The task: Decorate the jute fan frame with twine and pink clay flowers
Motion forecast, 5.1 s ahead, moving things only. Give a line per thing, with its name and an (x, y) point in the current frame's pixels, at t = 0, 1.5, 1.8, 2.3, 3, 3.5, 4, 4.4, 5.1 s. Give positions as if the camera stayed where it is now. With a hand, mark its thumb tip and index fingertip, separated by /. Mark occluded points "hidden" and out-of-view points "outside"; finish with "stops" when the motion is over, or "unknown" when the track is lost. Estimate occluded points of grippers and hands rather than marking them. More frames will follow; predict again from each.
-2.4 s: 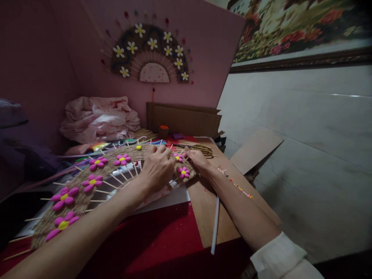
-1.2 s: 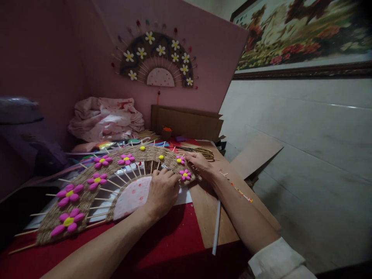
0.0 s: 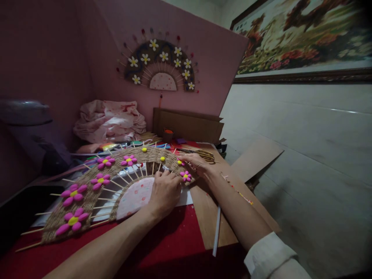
pink clay lump: hidden hidden hidden hidden hidden hidden hidden (158, 165) (169, 161)
left hand: (179, 182)/(182, 185) (180, 181)/(183, 183) (171, 165)/(176, 159) (174, 164)/(179, 159) (176, 165)/(182, 159) (174, 163)/(181, 155) (173, 172)/(177, 167) (164, 166)/(169, 157) (175, 163)/(175, 162)
right hand: (179, 158)/(182, 161) (180, 152)/(182, 159) (187, 149)/(183, 160) (190, 148)/(184, 161) (190, 149)/(184, 161) (190, 147)/(183, 160) (185, 158)/(184, 158) (183, 157)/(182, 158) (177, 168)/(172, 166)

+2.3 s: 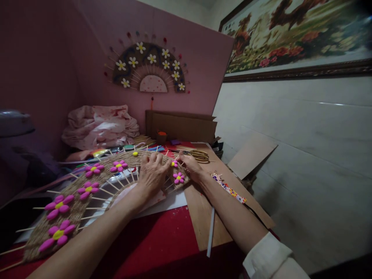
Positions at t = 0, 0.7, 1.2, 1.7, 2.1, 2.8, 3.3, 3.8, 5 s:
pink clay lump: hidden hidden hidden hidden (149, 169) (159, 164) (160, 168) stops
left hand: (167, 167)/(172, 161) (168, 168)/(175, 161) (166, 166)/(173, 157) (165, 175)/(169, 169) (155, 169)/(161, 160) (165, 167)/(166, 165) (166, 168)/(164, 166) (165, 167)/(164, 168) (165, 169)/(160, 169)
right hand: (181, 150)/(177, 163) (181, 150)/(177, 163) (182, 149)/(176, 162) (177, 160)/(177, 160) (176, 159)/(175, 160) (168, 171)/(163, 170) stops

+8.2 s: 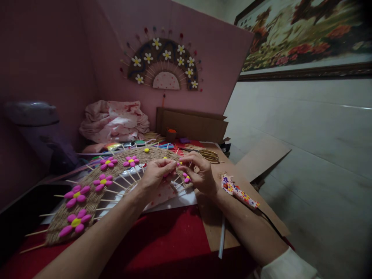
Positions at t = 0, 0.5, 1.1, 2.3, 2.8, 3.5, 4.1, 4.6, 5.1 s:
small pink clay petal: (177, 164) (189, 156) (177, 164) (177, 166) (178, 165) (177, 164) (179, 160) stops
left hand: (180, 162)/(177, 168) (177, 159)/(173, 161) (180, 164)/(175, 163) (178, 161)/(176, 170) (179, 163)/(175, 170) (179, 162)/(175, 167) (179, 160)/(179, 161) stops
right hand: (181, 166)/(180, 163) (193, 155)/(189, 157) (180, 167)/(178, 164) (180, 167)/(179, 166) (180, 166)/(179, 165) (184, 161)/(182, 160) (187, 153)/(191, 165) (187, 156)/(189, 164) (186, 156)/(189, 164)

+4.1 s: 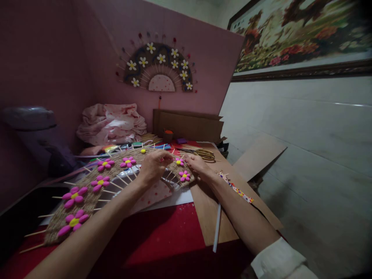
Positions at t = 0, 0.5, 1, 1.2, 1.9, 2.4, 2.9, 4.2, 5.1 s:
left hand: (174, 160)/(174, 161) (174, 157)/(174, 158) (175, 159)/(174, 159) (175, 159)/(175, 161) (173, 166)/(176, 163) (170, 164)/(172, 164) (168, 164)/(172, 161) (163, 160)/(170, 153) (167, 163)/(172, 160)

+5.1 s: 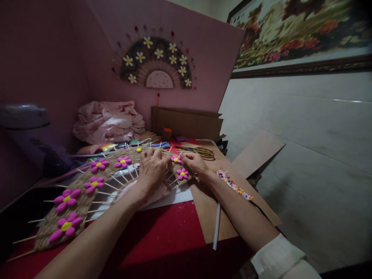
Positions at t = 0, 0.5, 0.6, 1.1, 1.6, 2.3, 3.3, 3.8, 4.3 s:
pink clay lump: hidden hidden hidden hidden (162, 148) (173, 157) (174, 160) (172, 162) (167, 159)
left hand: (166, 161)/(171, 158) (168, 164)/(171, 161) (168, 163)/(171, 159) (159, 156)/(167, 147) (166, 148)/(165, 145) (175, 158)/(174, 156) (174, 158)/(169, 158) (175, 159)/(171, 157) (170, 158)/(169, 154)
right hand: (180, 155)/(180, 162) (180, 155)/(180, 162) (180, 155)/(180, 162) (180, 154)/(181, 163) (185, 152)/(183, 153) (176, 162)/(174, 160) (173, 165)/(174, 160) (174, 164)/(172, 160) (177, 158)/(178, 161)

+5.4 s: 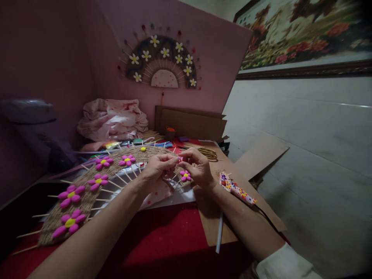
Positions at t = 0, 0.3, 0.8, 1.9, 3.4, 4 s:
right hand: (178, 163)/(179, 159) (179, 162)/(178, 159) (179, 162)/(179, 161) (179, 161)/(179, 160) (181, 160)/(179, 161) (192, 149)/(191, 154)

